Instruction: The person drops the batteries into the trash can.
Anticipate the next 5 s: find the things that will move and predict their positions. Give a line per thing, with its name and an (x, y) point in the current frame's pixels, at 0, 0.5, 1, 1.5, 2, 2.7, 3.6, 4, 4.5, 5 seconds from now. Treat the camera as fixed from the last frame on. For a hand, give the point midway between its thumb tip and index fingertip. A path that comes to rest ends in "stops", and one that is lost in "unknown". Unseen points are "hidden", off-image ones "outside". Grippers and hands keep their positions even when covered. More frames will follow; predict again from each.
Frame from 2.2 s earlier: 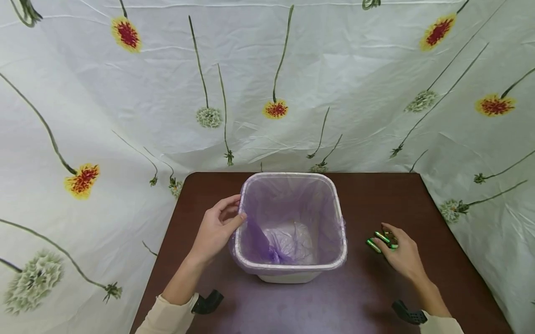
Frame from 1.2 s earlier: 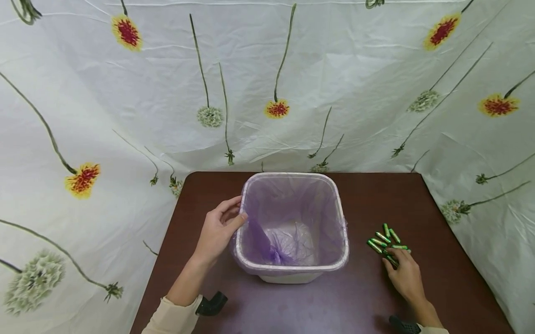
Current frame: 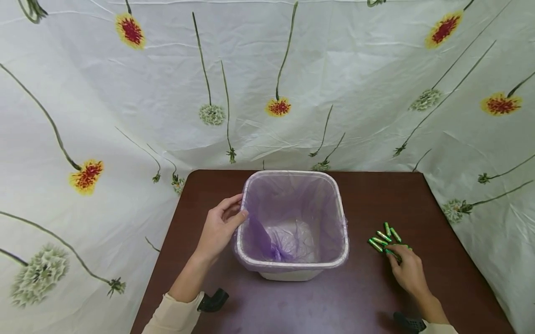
green battery: (393, 254) (391, 236) (386, 220) (373, 202) (347, 189) (308, 189) (281, 226) stops
right hand: (375, 251) (373, 233) (368, 219) (356, 203) (329, 191) (290, 191) (308, 193) (326, 194) (343, 198) (355, 204)

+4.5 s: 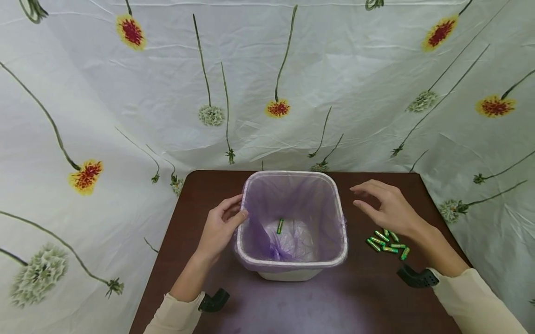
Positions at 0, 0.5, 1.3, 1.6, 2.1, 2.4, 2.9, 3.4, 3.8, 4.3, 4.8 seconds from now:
green battery: (390, 250) (390, 250) (390, 250) (390, 250) (390, 250) (390, 249) (390, 250) (390, 246) (390, 238) (389, 226) (383, 214)
right hand: (342, 198) (353, 204) (365, 217) (371, 224) (379, 240) (380, 248) (379, 251) (380, 247) (380, 237) (378, 227) (372, 216)

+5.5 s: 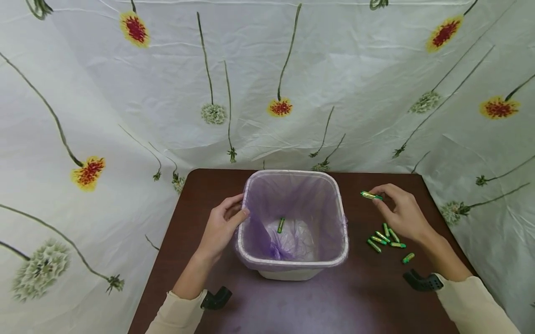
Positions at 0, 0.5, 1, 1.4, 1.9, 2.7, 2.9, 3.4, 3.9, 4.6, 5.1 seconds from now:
green battery: (372, 196) (341, 189) (313, 188) (287, 236) stops
right hand: (360, 198) (331, 191) (305, 188) (314, 184) (331, 190) (359, 202) (362, 206) (368, 217) (370, 234) (363, 248) (365, 246)

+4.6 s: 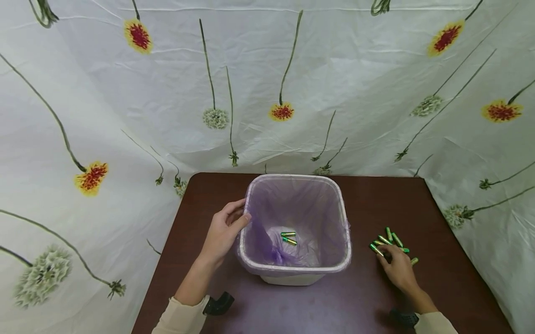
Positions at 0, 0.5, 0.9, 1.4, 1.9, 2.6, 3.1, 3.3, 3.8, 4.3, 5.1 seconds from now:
green battery: (377, 251) (379, 251) (384, 245) (381, 232) (380, 218) (369, 201) (340, 195) (329, 192) (299, 222) (287, 254) (287, 254)
right hand: (366, 252) (368, 250) (374, 244) (371, 233) (369, 220) (358, 203) (329, 197) (319, 195) (301, 193) (315, 197) (342, 201)

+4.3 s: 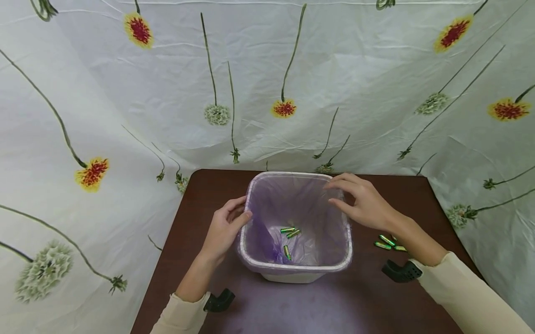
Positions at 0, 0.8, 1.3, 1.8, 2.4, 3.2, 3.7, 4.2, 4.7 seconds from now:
right hand: (316, 195) (343, 200) (357, 205) (363, 209) (368, 217) (371, 239) (370, 244) (367, 242) (369, 235)

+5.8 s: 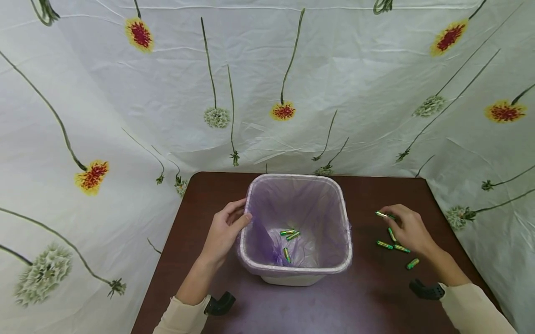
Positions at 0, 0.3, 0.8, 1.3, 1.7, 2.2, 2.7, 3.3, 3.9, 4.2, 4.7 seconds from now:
green battery: (385, 216) (380, 209) (368, 196) (345, 192) (327, 192) (312, 191) (302, 256) stops
right hand: (370, 216) (365, 209) (354, 197) (329, 194) (312, 194) (298, 192) (308, 191) (331, 192) (348, 196) (356, 198) (368, 209)

